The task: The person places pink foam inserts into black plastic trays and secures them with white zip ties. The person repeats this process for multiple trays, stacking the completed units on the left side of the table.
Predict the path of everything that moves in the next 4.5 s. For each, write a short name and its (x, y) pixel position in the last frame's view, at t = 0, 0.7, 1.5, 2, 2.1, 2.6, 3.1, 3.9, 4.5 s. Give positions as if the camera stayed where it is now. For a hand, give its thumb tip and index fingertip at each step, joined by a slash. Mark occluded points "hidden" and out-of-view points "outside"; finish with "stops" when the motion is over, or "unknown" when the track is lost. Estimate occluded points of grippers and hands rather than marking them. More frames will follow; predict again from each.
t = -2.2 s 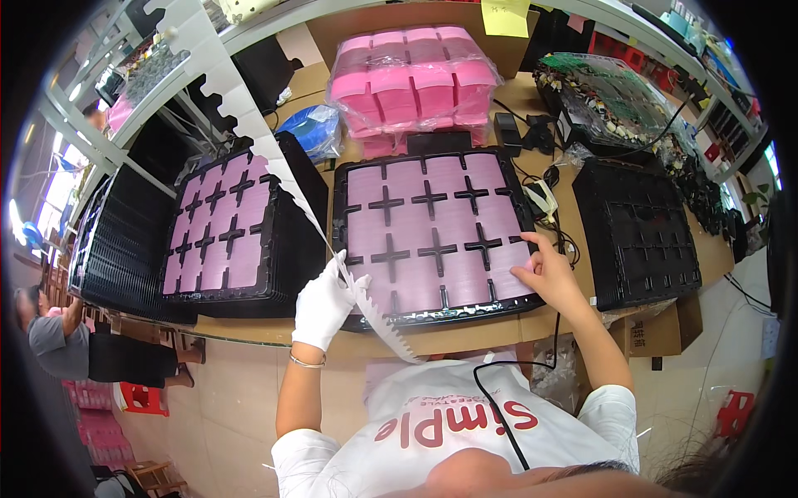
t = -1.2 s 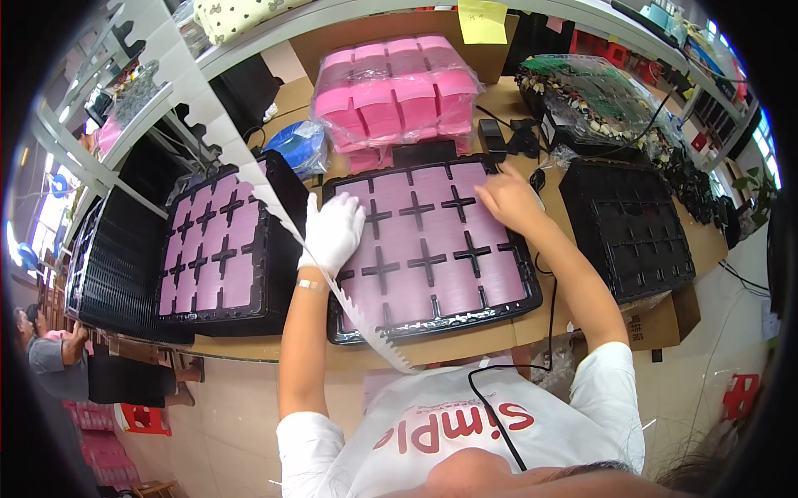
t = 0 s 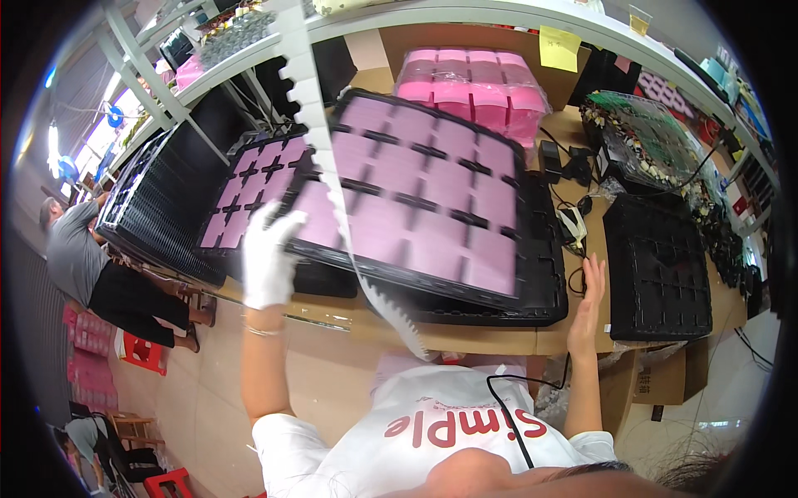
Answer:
black plastic tray: (409, 197) (274, 193) stops
pink foam insert: (409, 194) (272, 190) stops
long white notched tape strip: (329, 174) (329, 174) (378, 219) (349, 203) (347, 200) (353, 192) (394, 201) (394, 203) (358, 208)
left hand: (298, 219)/(295, 206) (329, 233)/(324, 201) (399, 299)/(405, 286) (389, 274)/(391, 275) (381, 268)/(383, 268) (373, 253)/(376, 253) (368, 294)/(371, 295) (369, 297)/(377, 293) (358, 274)/(364, 280)
right hand: (589, 298)/(588, 260) (561, 289)/(562, 253) (415, 321)/(414, 314) (419, 306)/(421, 298) (419, 287)/(421, 282) (419, 205)/(413, 221) (425, 300)/(405, 291) (416, 297)/(408, 293) (491, 351)/(487, 362)

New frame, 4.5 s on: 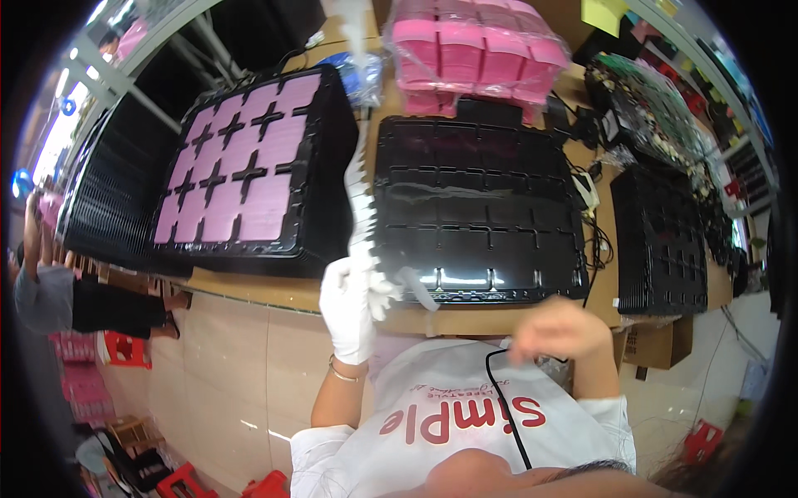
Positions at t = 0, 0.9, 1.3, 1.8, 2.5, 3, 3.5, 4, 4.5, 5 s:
long white notched tape strip: (359, 174) (330, 167) (323, 166) (353, 174) (400, 196) (333, 158) (388, 141) (372, 146) (368, 154) (381, 148)
small white tape piece: hidden hidden hidden hidden hidden (422, 139) (408, 142) (412, 139) (453, 193) hidden
left hand: (360, 258)/(366, 264) (356, 302)/(360, 303) (359, 305)/(362, 306) (374, 306)/(378, 308) (392, 302)/(404, 288) (339, 283)/(348, 271) (353, 267)/(364, 265) (357, 265)/(368, 265) (374, 256)/(376, 256) (428, 249)/(428, 248)
right hand: (526, 347)/(518, 358) (515, 296)/(513, 298) (511, 289)/(508, 292) (531, 364)/(533, 368) (437, 351)/(441, 348) (429, 139)/(429, 139) (414, 137)/(419, 134) (414, 136)/(420, 133) (450, 178)/(437, 187) (473, 291)/(475, 280)

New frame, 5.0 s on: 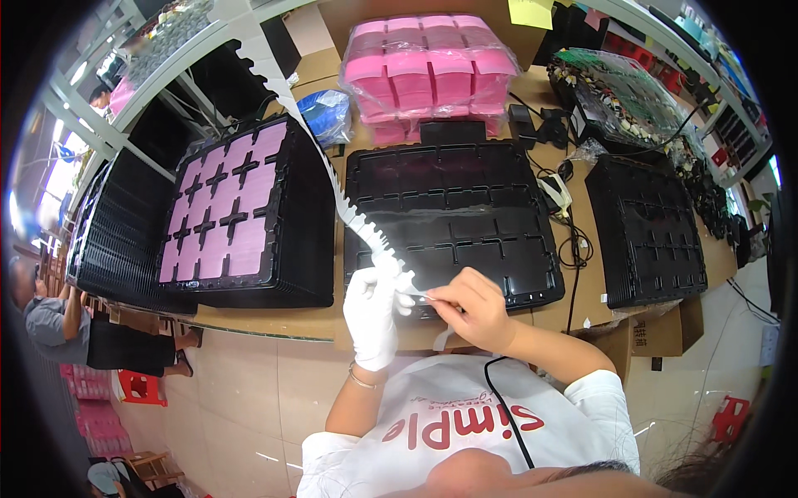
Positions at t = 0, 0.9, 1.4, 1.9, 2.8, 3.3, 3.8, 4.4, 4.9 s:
long white notched tape strip: (337, 187) (329, 160) (345, 149) (333, 163) (374, 183) (384, 170) (395, 169) (391, 174) (261, 172)
small white tape piece: (421, 295) (507, 159) (504, 160) (514, 160) hidden hidden hidden hidden hidden
small white tape piece: hidden hidden hidden hidden (460, 311) (531, 279) (531, 277) (587, 315) hidden
left hand: (389, 271)/(390, 270) (385, 257)/(389, 261) (392, 264)/(392, 268) (393, 263)/(392, 266) (447, 262)/(436, 266) (444, 264)/(436, 269) (448, 267)/(436, 272) (427, 286)/(418, 289) (347, 315)/(354, 309)
right hand: (436, 304)/(435, 294) (504, 156)/(507, 154) (503, 157)/(508, 154) (517, 157)/(516, 159) (472, 311)/(473, 305) (533, 277)/(538, 271) (531, 272)/(538, 267) (590, 308)/(595, 307) (661, 331)/(667, 327)

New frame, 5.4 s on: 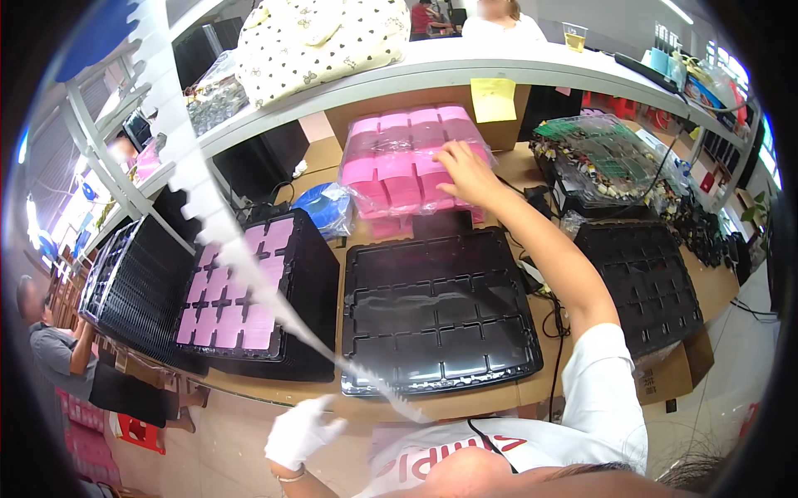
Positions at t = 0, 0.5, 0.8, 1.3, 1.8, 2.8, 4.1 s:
pink foam insert: hidden hidden (403, 149) (410, 205) (425, 240) (433, 306) (432, 307)
left hand: (342, 422)/(333, 403) (393, 226)/(391, 214) (418, 171)/(420, 153) (406, 205)/(403, 194) (364, 289)/(366, 291) (353, 338)/(330, 328) (353, 368)/(338, 357)
right hand: (441, 177)/(442, 163) (421, 143)/(425, 142) (420, 151)/(418, 146) (481, 212)/(482, 209) (499, 270)/(499, 262) (523, 318)/(536, 304) (533, 351)/(522, 336)

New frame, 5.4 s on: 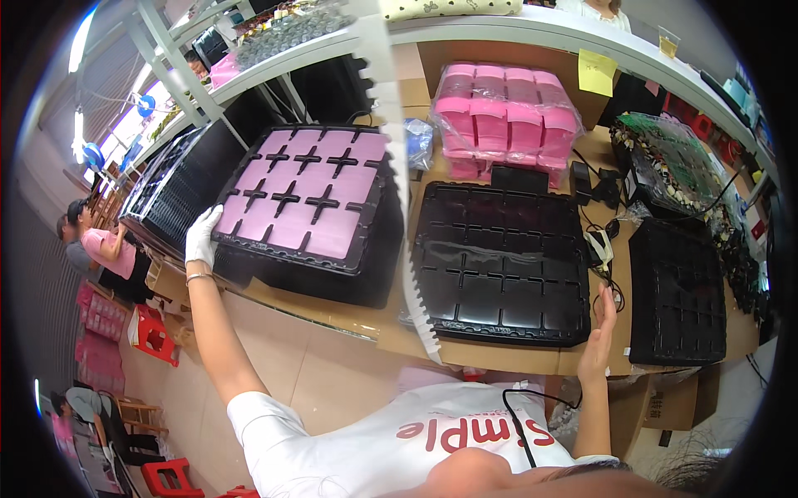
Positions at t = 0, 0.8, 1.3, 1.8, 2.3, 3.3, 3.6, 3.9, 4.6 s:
long white notched tape strip: (401, 181) (401, 181) (369, 218) (363, 210) (395, 204) (388, 206) (360, 219) (368, 220) (374, 228)
small white tape piece: hidden hidden hidden hidden (450, 205) (451, 205) (463, 298) hidden hidden
left hand: (218, 208)/(219, 204) (367, 234)/(369, 215) (418, 296)/(424, 293) (413, 284)/(412, 277) (420, 285)/(418, 282) (415, 288)/(411, 282) (409, 298)/(403, 288) (403, 298)/(399, 291) (401, 303)/(397, 300)
right hand: (602, 329)/(608, 288) (585, 326)/(580, 282) (455, 344)/(456, 331) (454, 300)/(458, 296) (451, 200)/(452, 197) (456, 196)/(454, 199) (441, 302)/(443, 302) (431, 337)/(434, 331) (439, 302)/(446, 298)

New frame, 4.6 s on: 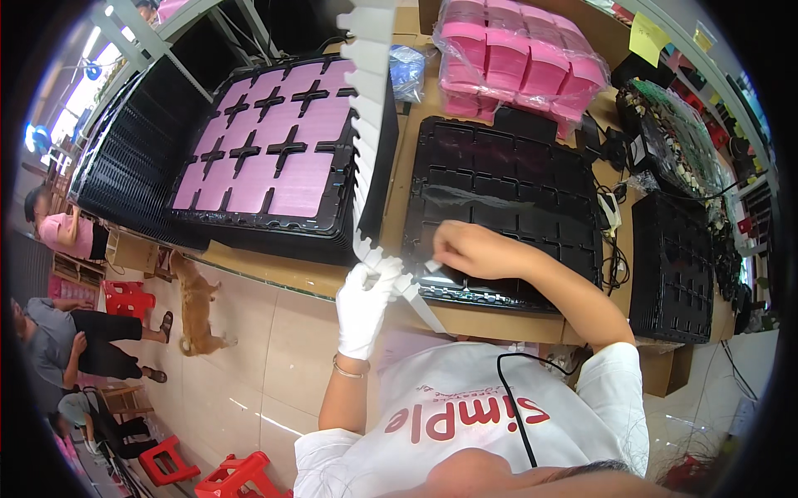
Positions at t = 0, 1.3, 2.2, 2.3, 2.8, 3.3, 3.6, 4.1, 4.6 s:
long white notched tape strip: (364, 174) (431, 187) (371, 160) (383, 157) (365, 112) (372, 115) (372, 115) (417, 135) (412, 134)
small white tape piece: hidden hidden (456, 273) (469, 276) (567, 166) (563, 168) hidden hidden hidden
small white tape piece: hidden hidden hidden hidden hidden hidden hidden (511, 279) (573, 283)
left hand: (396, 266)/(389, 261) (403, 263)/(401, 263) (435, 242)/(432, 247) (447, 241)/(443, 244) (432, 228)/(430, 229) (431, 230)/(427, 234) (433, 230)/(428, 235) (496, 253)/(491, 253) (500, 254)/(491, 255)
right hand: (442, 264)/(449, 260) (461, 282)/(436, 271) (464, 281)/(470, 268) (473, 288)/(481, 279) (571, 165)/(573, 164) (566, 165)/(571, 165) (565, 168)/(568, 169) (522, 275)/(515, 267) (579, 286)/(579, 281)

